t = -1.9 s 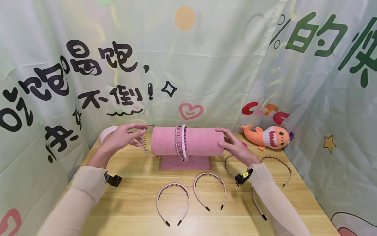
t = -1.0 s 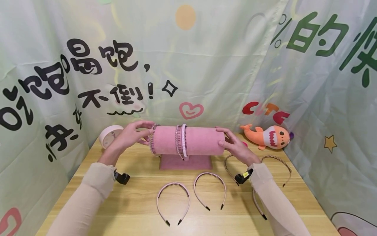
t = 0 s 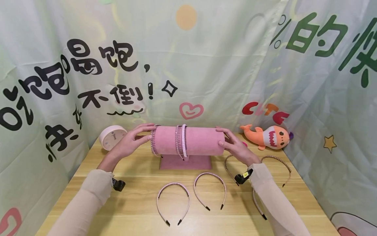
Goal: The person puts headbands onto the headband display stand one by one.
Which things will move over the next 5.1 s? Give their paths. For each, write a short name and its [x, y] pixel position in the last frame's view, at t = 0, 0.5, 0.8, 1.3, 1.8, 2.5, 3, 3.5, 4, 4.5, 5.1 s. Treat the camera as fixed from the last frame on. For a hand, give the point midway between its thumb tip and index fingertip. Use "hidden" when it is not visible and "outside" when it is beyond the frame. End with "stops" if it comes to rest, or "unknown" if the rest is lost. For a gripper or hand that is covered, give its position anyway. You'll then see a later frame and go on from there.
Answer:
thin dusty-pink toothed headband: [153, 139] [159, 140] [163, 140] [170, 140] stops
left hand: [156, 132] [162, 133] [166, 133] [174, 133] [177, 132] [169, 132] [147, 136] [138, 153] [149, 170] [163, 185] [169, 190]

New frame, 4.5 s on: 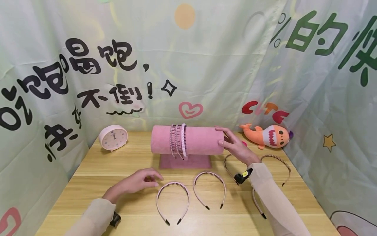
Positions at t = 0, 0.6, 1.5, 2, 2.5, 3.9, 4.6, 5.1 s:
light pink headband with black teeth: [172, 183] [172, 183] [168, 181] [164, 181] [158, 181] [149, 183] [138, 177] [125, 173]
left hand: [163, 184] [168, 190] [167, 188] [164, 186] [162, 187] [155, 186] [144, 175] [132, 167]

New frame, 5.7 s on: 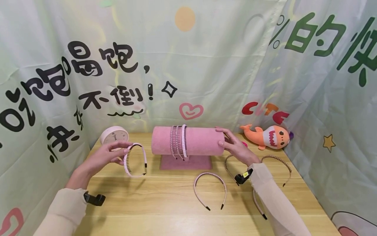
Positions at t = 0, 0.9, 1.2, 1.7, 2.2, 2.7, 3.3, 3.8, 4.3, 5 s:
light pink headband with black teeth: [126, 155] [144, 138] [150, 138] [153, 139] [153, 139] [158, 140] [167, 139] stops
left hand: [133, 149] [148, 131] [154, 129] [157, 127] [156, 130] [161, 131] [171, 132] [169, 131] [165, 134] [165, 134]

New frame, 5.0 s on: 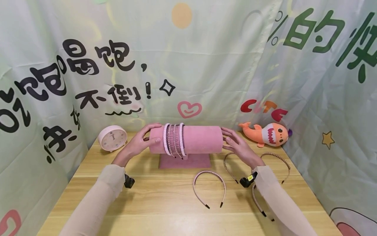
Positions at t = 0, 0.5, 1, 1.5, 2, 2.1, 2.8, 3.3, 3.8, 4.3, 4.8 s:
light pink headband with black teeth: [207, 172] [207, 172] [207, 172] [208, 173] [213, 176] [214, 177] [219, 181] [221, 182] [223, 182] [227, 182] [230, 177]
right hand: [227, 133] [228, 158] [221, 176] [218, 181] [221, 182] [222, 182] [224, 187] [224, 187] [226, 187] [228, 185] [231, 177]

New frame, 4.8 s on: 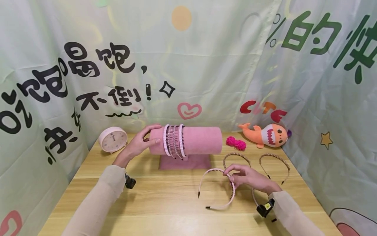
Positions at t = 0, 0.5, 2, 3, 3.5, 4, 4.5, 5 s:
light pink headband with black teeth: [230, 177] [238, 165] [228, 139] [221, 139] [218, 139] [209, 139] [200, 139] [196, 139]
right hand: [231, 178] [239, 165] [230, 133] [223, 130] [221, 134] [212, 134] [203, 133] [199, 132]

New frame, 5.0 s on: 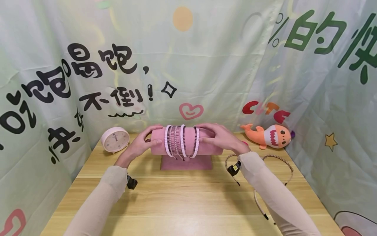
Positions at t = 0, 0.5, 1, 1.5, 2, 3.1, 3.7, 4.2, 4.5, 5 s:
right hand: [200, 133] [199, 133] [216, 129] [243, 135] [251, 148] [248, 160] stops

